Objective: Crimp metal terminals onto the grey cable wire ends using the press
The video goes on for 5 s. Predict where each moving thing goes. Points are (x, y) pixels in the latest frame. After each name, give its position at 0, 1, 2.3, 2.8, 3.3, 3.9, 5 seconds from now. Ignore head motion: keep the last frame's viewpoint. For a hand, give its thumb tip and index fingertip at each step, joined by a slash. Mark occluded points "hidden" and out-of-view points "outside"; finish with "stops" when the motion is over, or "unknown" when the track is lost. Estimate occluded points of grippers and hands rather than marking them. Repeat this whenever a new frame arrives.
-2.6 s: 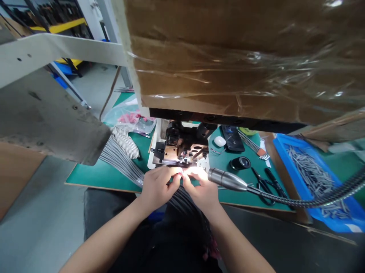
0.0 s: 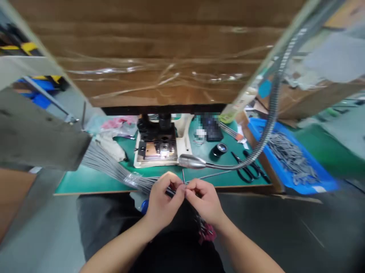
single grey cable: (184, 180) (162, 176) (164, 178) stops
left hand: (182, 187)/(181, 189) (159, 171)/(159, 176) (159, 160)/(162, 168) stops
right hand: (183, 189)/(188, 195) (161, 166)/(164, 173) (158, 154)/(167, 170) (161, 160)/(162, 166) (162, 160)/(165, 168) (164, 161)/(169, 170) (164, 161)/(163, 169)

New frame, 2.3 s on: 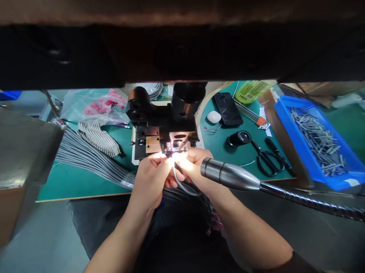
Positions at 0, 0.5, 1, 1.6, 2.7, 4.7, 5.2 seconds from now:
single grey cable: (180, 185) (182, 184) (182, 182) (181, 183) (181, 183) (182, 188) (218, 205)
pink connector: (170, 154) (170, 154) hidden hidden hidden (177, 152) (222, 184)
left hand: (173, 160)/(177, 172) (173, 160)/(175, 171) (175, 161)/(177, 169) (175, 159)/(177, 169) (174, 161)/(178, 169) (177, 167)/(178, 175) (115, 121)/(119, 124)
right hand: (172, 154)/(185, 176) (175, 159)/(176, 166) (177, 160)/(179, 168) (178, 160)/(185, 171) (180, 162)/(179, 172) (188, 195)/(188, 198) unknown

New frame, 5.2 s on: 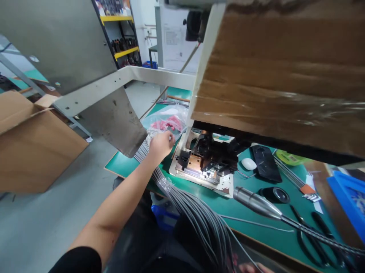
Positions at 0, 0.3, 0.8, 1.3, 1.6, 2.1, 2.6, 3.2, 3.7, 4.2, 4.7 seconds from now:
single grey cable: (242, 237) (269, 263) (269, 263) (269, 263) (269, 263) (269, 263) (269, 263) (269, 263) (269, 263) (269, 263) hidden
single grey cable: (251, 222) (251, 222) (251, 222) (251, 222) (251, 222) (251, 222) (251, 222) (251, 222) (251, 222) (251, 222) (279, 238)
pink connector: (244, 228) outside stops
pink connector: hidden hidden (180, 170) (206, 178) (205, 179) (203, 177) (207, 179) (205, 175) (206, 176) (207, 175) hidden

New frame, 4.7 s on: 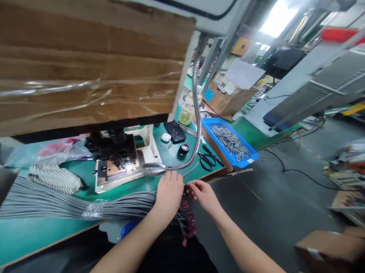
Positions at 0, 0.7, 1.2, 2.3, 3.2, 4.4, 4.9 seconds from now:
single grey cable: (188, 173) (162, 191) (125, 194) (121, 177) (121, 176) (125, 177) (126, 177)
left hand: (180, 182)/(179, 180) (162, 192)/(162, 194) (137, 190)/(134, 194) (131, 177)/(132, 182) (133, 174)/(134, 180) stops
right hand: (189, 181)/(187, 184) (164, 197)/(166, 205) (141, 198)/(147, 204) (132, 172)/(137, 180) (128, 167)/(138, 180) (138, 172)/(136, 171) (138, 174)/(142, 179)

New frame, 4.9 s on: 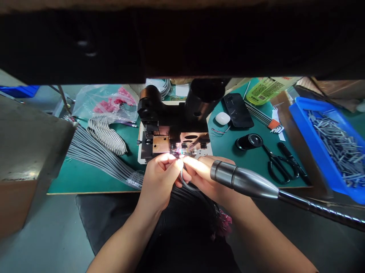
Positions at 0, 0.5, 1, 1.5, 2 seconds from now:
grey cable bundle with pink connectors: (134, 180) (134, 180) (134, 180) (134, 180) (151, 185)
single grey cable: (183, 180) (183, 180) (187, 182) (190, 203) hidden
pink connector: (177, 152) (177, 152) (177, 152) (177, 179) hidden
left hand: (182, 161)/(184, 171) (182, 161)/(182, 172) (182, 161)/(182, 171) (182, 190)/(182, 200) (140, 201)/(143, 176)
right hand: (185, 166)/(188, 171) (202, 181)/(185, 175) (199, 188)/(192, 180) (203, 207)/(201, 210) (235, 230)/(225, 228)

